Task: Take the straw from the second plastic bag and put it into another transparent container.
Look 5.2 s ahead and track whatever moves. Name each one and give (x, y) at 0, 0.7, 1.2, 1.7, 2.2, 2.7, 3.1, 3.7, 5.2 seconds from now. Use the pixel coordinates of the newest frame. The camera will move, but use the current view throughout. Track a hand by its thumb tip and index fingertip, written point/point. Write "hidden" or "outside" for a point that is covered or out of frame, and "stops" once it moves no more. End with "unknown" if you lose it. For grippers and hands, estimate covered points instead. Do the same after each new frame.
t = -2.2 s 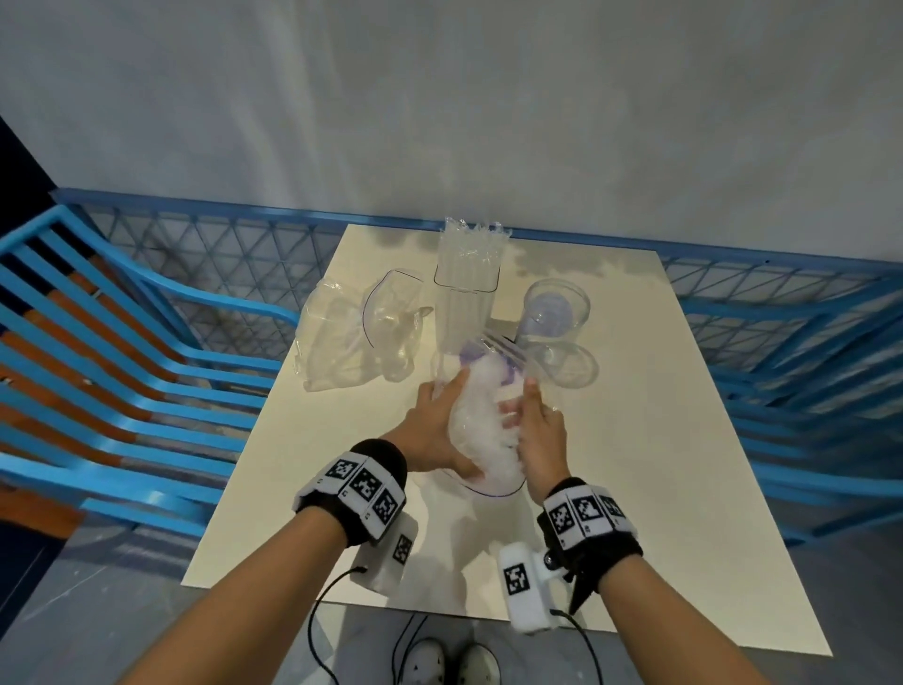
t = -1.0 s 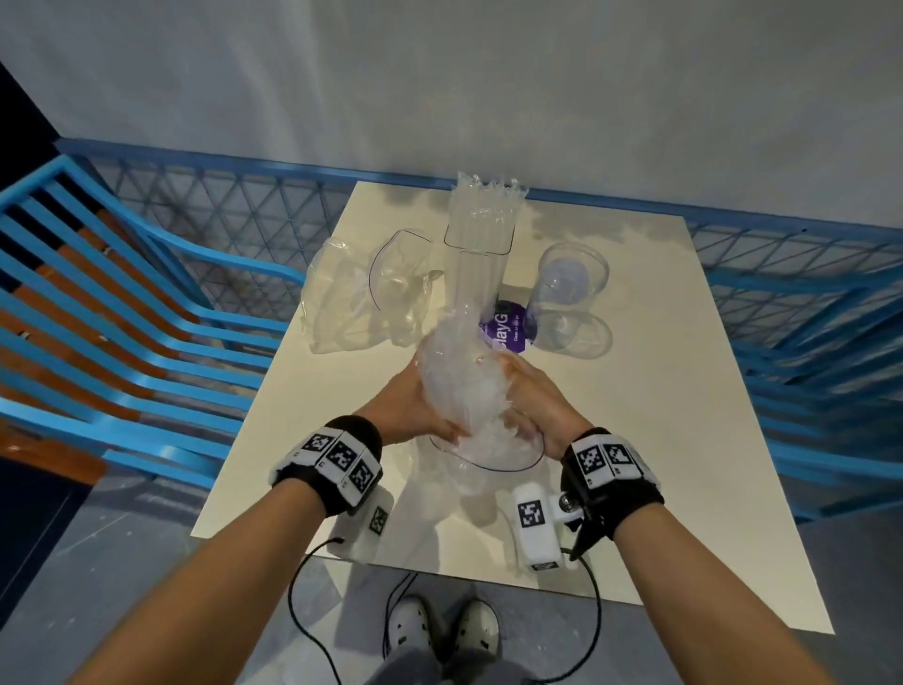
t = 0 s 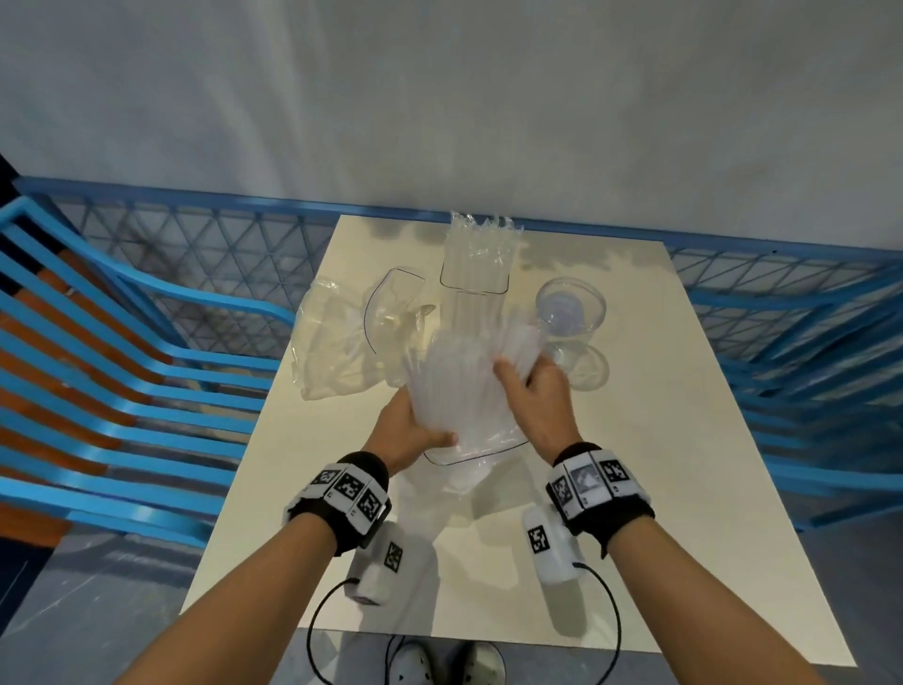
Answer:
clear zip plastic bag: (470, 445) (506, 412) (521, 406) (516, 414) (486, 430) (489, 427) (511, 405) (515, 401) (500, 421)
bunch of wrapped straws: hidden (606, 273) (652, 213) (587, 282) (587, 282) (587, 282) hidden hidden hidden
bunch of wrapped straws: hidden hidden hidden hidden hidden (546, 348) (618, 270) (729, 140) hidden
left hand: (460, 440)/(438, 391) (499, 392)/(476, 348) (493, 390)/(466, 354) (492, 396)/(466, 362) (476, 409)/(470, 378) (477, 406)/(465, 373) (489, 379)/(482, 344) (482, 382)/(472, 347) (484, 395)/(470, 358)
right hand: (499, 358)/(501, 357) (612, 235)/(614, 234) (638, 182)/(643, 182) (630, 204)/(630, 189) (493, 349)/(523, 313) (540, 309)/(536, 311) (623, 233)/(614, 240) (767, 72)/(779, 66) (521, 297)/(532, 295)

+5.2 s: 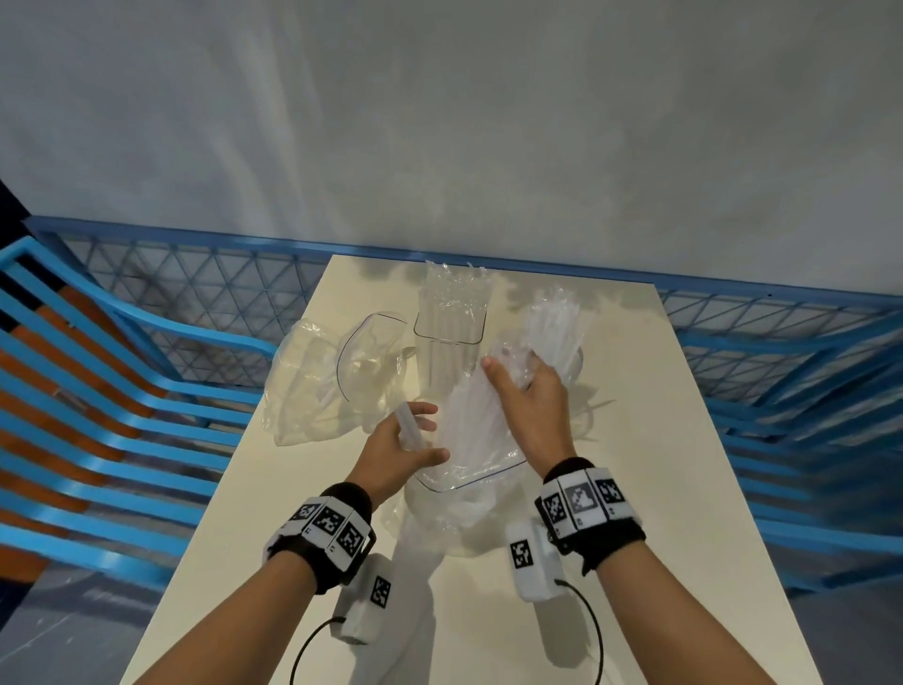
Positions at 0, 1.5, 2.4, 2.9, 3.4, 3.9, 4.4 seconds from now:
clear zip plastic bag: (466, 480) (464, 461) (464, 455) (461, 454) (462, 458) (461, 458) (455, 456)
bunch of wrapped straws: (494, 395) (620, 260) (593, 310) (600, 284) (526, 298) (559, 280) (551, 327)
left hand: (450, 452)/(437, 412) (418, 459)/(417, 400) (415, 452)/(416, 395) stops
right hand: (482, 356)/(498, 351) (654, 178)/(658, 171) (622, 256)/(656, 238) (616, 222)/(655, 198) (510, 262)/(524, 233) (562, 212)/(593, 198) (549, 297)/(573, 289)

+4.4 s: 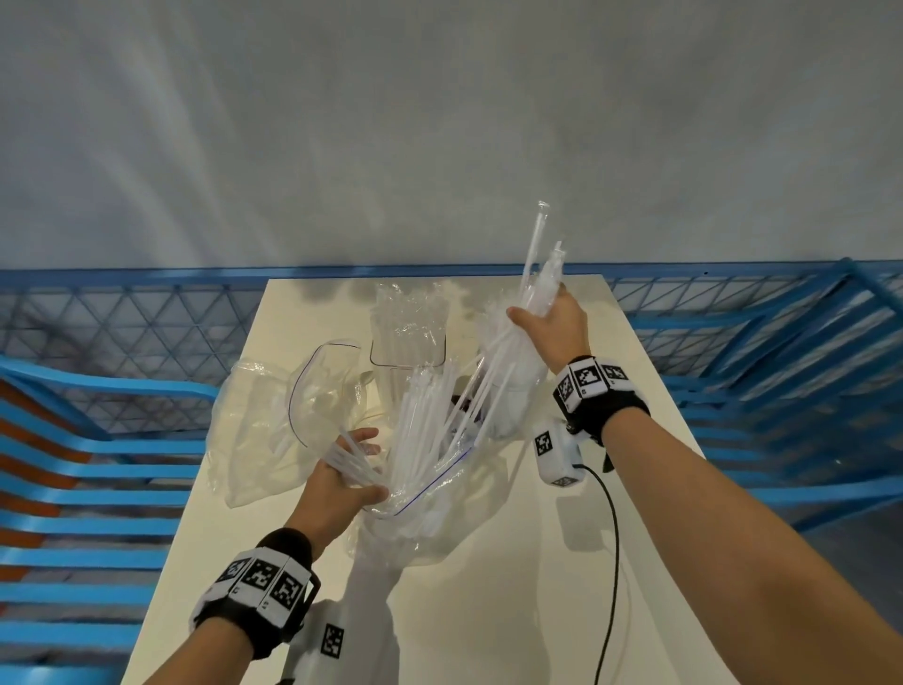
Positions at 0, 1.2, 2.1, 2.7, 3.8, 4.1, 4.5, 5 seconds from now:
clear zip plastic bag: (435, 497) (403, 510) (380, 537) stops
bunch of wrapped straws: (515, 339) (526, 334) (502, 325) (495, 301) (470, 201) (468, 177) (517, 195) (517, 227)
single wrapped straw: hidden hidden hidden hidden (586, 330) (586, 330) (586, 330) (603, 310)
left hand: (387, 499)/(382, 435) (345, 516)/(341, 453) (328, 428)/(309, 381) (538, 320)/(497, 276) (497, 186)/(497, 199) (488, 155)/(486, 167) (543, 196)/(526, 190) (542, 221)/(523, 240)
right hand: (509, 308)/(532, 296) (503, 363)/(491, 357) (489, 327)/(484, 315) (479, 315)/(469, 299) (539, 282)/(531, 275) (573, 265)/(568, 214) (572, 300)/(557, 236) (557, 353)/(545, 326)

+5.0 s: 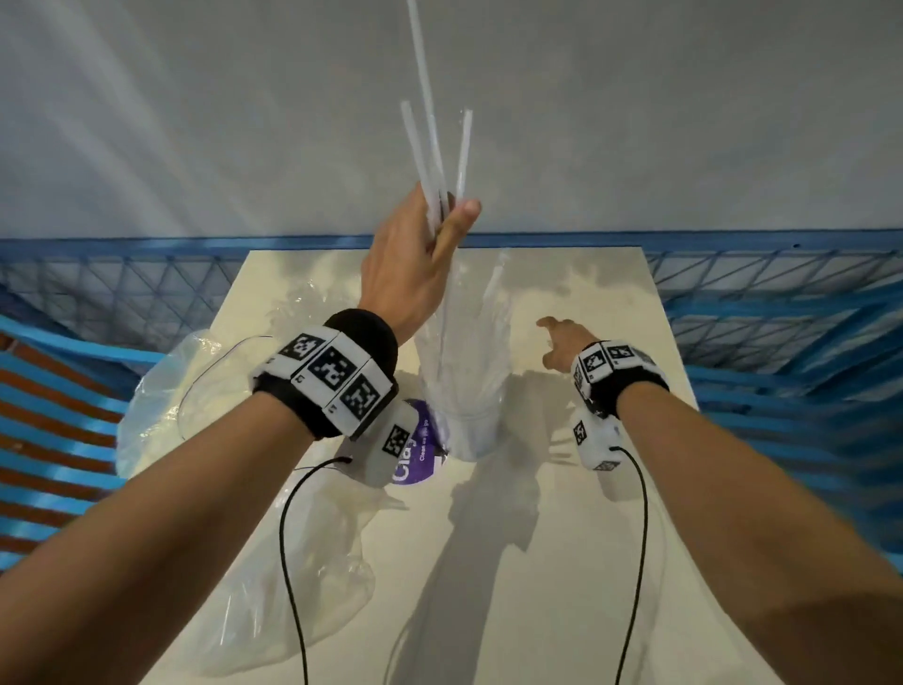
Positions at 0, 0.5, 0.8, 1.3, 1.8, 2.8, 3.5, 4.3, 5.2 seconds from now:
clear zip plastic bag: (282, 572) (282, 572) (282, 572) (282, 572) (282, 572) (282, 572) (282, 572) (255, 591) (216, 652)
bunch of wrapped straws: (440, 205) (415, 218) (401, 205) (456, 286) (438, 268) hidden hidden hidden hidden
single wrapped straw: (574, 327) (608, 298) (627, 282) (512, 308) hidden hidden hidden hidden hidden
left hand: (473, 196)/(456, 223) (456, 210)/(441, 219) (441, 187)/(427, 200) (485, 308)/(468, 311) (474, 259)/(454, 270) (392, 361)/(376, 308) (135, 539)/(147, 526) (215, 521)/(230, 526) (153, 652)/(184, 606)
right hand: (548, 358)/(541, 320) (542, 363)/(542, 351) (594, 316)/(597, 324) (488, 373)/(501, 359) (452, 367)/(477, 350) (456, 256)/(444, 232) (445, 308)/(438, 286) (266, 537)/(331, 474) (236, 543)/(282, 507)

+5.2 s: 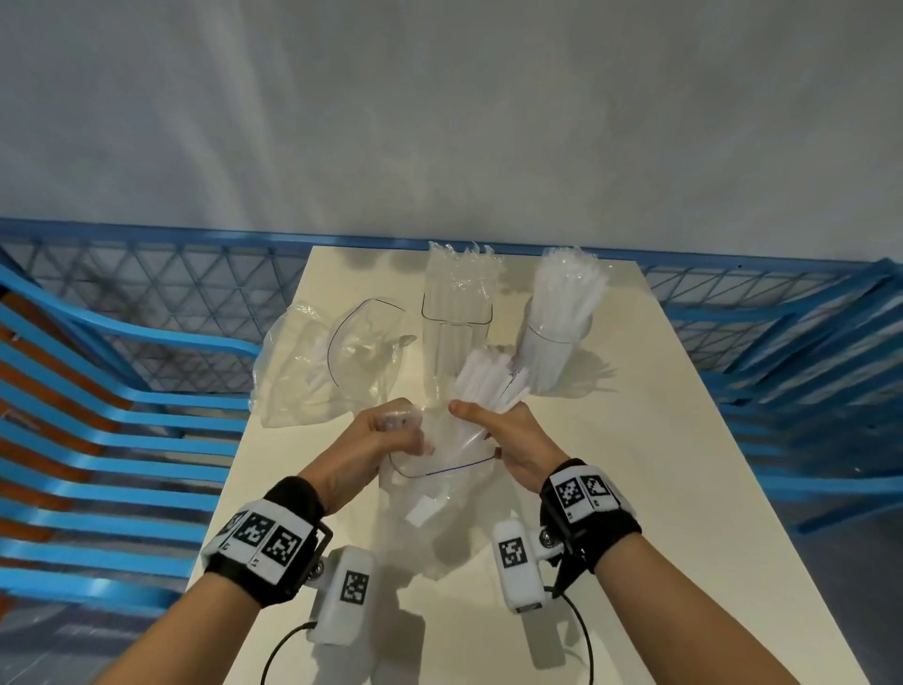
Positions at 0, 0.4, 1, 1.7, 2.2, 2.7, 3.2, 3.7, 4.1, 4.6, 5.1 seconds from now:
clear zip plastic bag: (437, 480) (452, 438) (506, 404) (492, 438) (499, 434) (502, 439) (499, 437) (499, 439) (502, 434) (490, 457) (473, 439)
bunch of wrapped straws: (480, 395) (515, 360) (557, 288) (592, 249) (565, 271) (550, 302) (550, 302) (557, 277) (564, 293) hidden hidden
bunch of wrapped straws: hidden (452, 381) (473, 356) (476, 395) (484, 392) (485, 395) (483, 394) (482, 395) (484, 389) (495, 390) (521, 367)
left hand: (428, 454)/(422, 442) (410, 409)/(416, 406) (442, 386)/(448, 374) (423, 415)/(433, 402) (432, 414)/(441, 402) (432, 417)/(440, 404) (433, 416)/(442, 403) (433, 415)/(442, 403) (436, 409)/(443, 398) (447, 440)/(478, 401) (413, 427)/(437, 404)
right hand: (447, 407)/(453, 400) (492, 352)/(489, 354) (543, 250)/(535, 263) (581, 220)/(576, 224) (551, 252)/(570, 232) (536, 264)/(525, 247) (535, 285)/(548, 227) (537, 236)/(548, 234) (578, 221)/(578, 211) (474, 414)/(480, 384) (493, 364)/(497, 362)

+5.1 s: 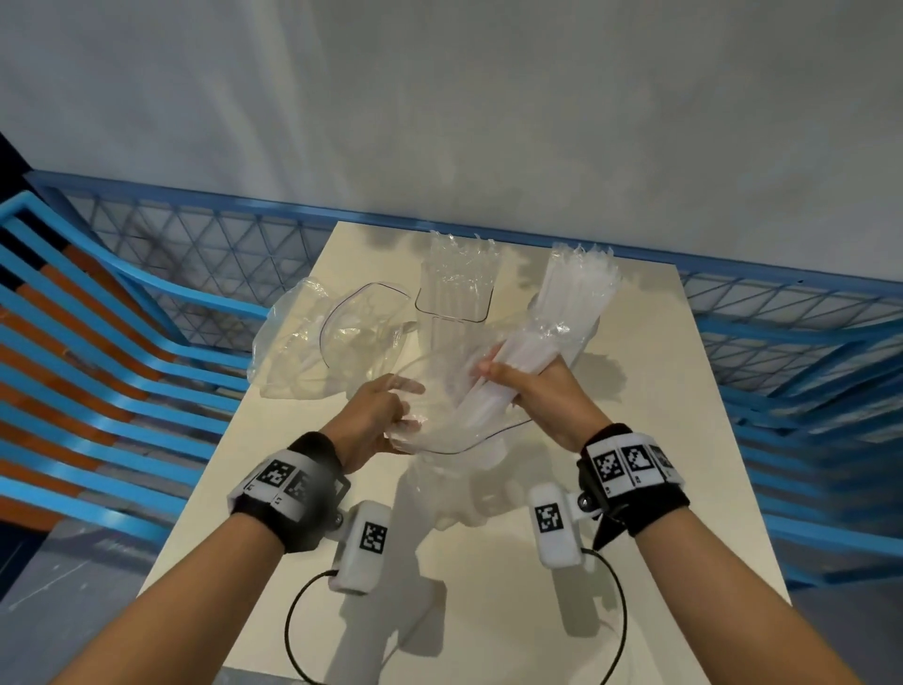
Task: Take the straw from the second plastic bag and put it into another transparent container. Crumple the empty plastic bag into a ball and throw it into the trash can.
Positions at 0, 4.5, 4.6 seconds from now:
bunch of wrapped straws: (511, 370) (563, 290) (563, 290)

